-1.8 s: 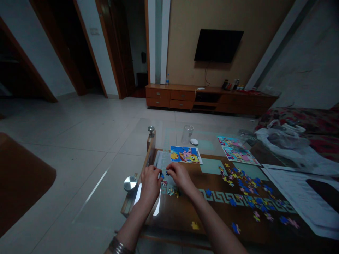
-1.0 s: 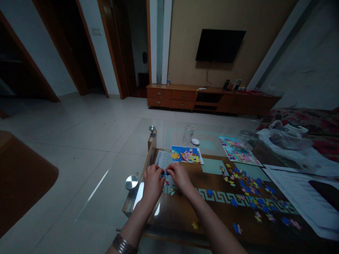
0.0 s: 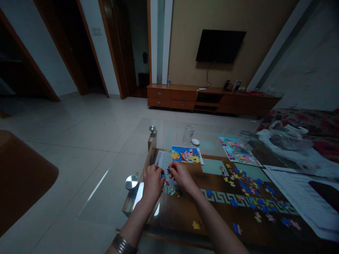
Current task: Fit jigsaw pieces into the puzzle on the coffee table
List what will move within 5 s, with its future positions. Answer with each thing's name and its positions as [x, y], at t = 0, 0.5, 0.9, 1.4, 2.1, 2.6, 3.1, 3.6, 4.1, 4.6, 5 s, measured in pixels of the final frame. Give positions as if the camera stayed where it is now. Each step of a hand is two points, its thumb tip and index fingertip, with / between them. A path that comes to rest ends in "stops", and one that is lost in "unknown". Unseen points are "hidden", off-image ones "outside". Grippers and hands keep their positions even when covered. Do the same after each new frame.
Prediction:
blue jigsaw piece: [169, 171] [168, 173] [167, 172] [166, 173] [166, 167] [165, 174] stops
blue patterned jigsaw piece: [163, 176] [164, 176] [164, 176] [163, 175] [160, 169] [157, 172] [159, 175] stops
left hand: [162, 178]/[163, 174] [162, 178]/[163, 174] [162, 178]/[163, 174] [162, 178]/[163, 174] [159, 172]/[162, 167] [153, 174]/[159, 170] [158, 177]/[159, 175] stops
right hand: [171, 169]/[168, 170] [169, 169]/[167, 170] [170, 172]/[168, 171] [169, 172]/[166, 172] [169, 169]/[164, 167] [166, 175]/[163, 174] stops

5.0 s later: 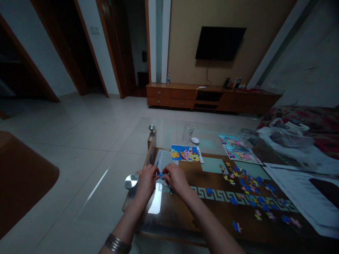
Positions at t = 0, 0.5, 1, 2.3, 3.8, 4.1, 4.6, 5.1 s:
blue jigsaw piece: [163, 174] [163, 175] [163, 174] [181, 181] [183, 184] stops
blue patterned jigsaw piece: [159, 174] [160, 175] [160, 176] hidden [166, 171] stops
left hand: [157, 175]/[159, 174] [158, 175]/[159, 174] [156, 180]/[162, 176] [167, 184]/[166, 176] [163, 177]/[163, 170] [182, 199]/[186, 200] [207, 236]/[203, 244] [212, 241]/[206, 245]
right hand: [165, 175]/[164, 175] [165, 175]/[164, 175] [165, 175]/[164, 175] [184, 180]/[179, 179] [188, 183]/[184, 182] [207, 174]/[202, 175] [209, 175]/[205, 176] [188, 184]/[184, 182]

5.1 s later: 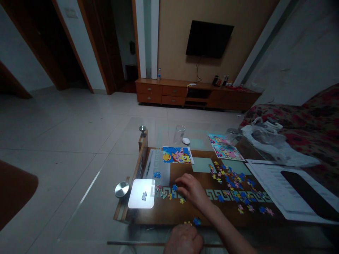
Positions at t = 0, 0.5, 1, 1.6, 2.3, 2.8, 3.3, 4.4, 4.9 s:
blue jigsaw piece: [175, 188] [174, 188] [165, 175] [162, 175] [163, 173] [166, 174] [185, 186] [197, 187] [195, 186]
left hand: [202, 239]/[197, 244] [183, 214]/[187, 216] [159, 186]/[162, 185] [159, 186]/[163, 186] [161, 189]/[164, 185] [158, 186]/[163, 180] [153, 183]/[159, 178] [158, 185]/[161, 181] [159, 186]/[163, 183]
right hand: [180, 188]/[176, 186] [179, 188]/[176, 187] [168, 175]/[166, 174] [164, 175]/[162, 174] [164, 175]/[162, 172] [169, 174]/[166, 172] [186, 187]/[184, 188] [202, 188]/[194, 187] [198, 187]/[196, 185]

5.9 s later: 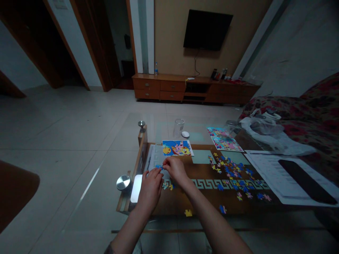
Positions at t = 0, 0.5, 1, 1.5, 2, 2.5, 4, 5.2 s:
left hand: [160, 179]/[165, 178] [160, 179]/[165, 177] [164, 180]/[165, 175] [154, 175]/[159, 171] [156, 176]/[161, 172] [158, 176]/[161, 171] [164, 181]/[169, 178] [151, 173]/[155, 171]

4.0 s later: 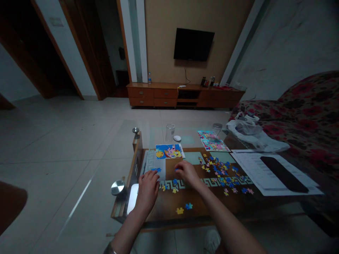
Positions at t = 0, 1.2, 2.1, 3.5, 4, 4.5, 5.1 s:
left hand: [157, 182]/[161, 179] [144, 175]/[148, 174] [149, 177]/[152, 175] [151, 178]/[155, 177] [151, 178]/[154, 176] [151, 179]/[154, 177] [147, 178]/[151, 175]
right hand: [178, 171]/[175, 169] [186, 176]/[183, 175] [175, 181]/[175, 178] [178, 180]/[175, 179] [178, 181]/[178, 178] [179, 182]/[177, 179] [177, 182]/[176, 179]

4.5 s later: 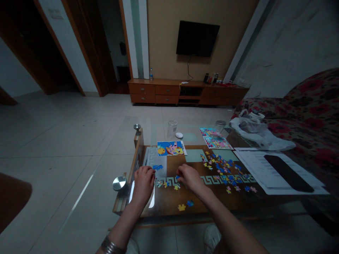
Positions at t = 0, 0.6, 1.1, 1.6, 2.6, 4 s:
dark blue jigsaw piece: [177, 177] [177, 177] [188, 175] [194, 182] stops
two-tone blue jigsaw piece: [190, 203] [190, 203] [190, 203] [191, 204] [182, 183] [168, 184]
left hand: [152, 175]/[156, 173] [148, 174]/[153, 171] [137, 172]/[142, 170] [131, 177]/[136, 174] [142, 194]/[145, 191] [148, 187]/[149, 187]
right hand: [181, 179]/[179, 176] [179, 179]/[177, 176] [191, 176]/[186, 175] [194, 206]/[191, 200] [187, 187]/[183, 187] [171, 185]/[169, 185]

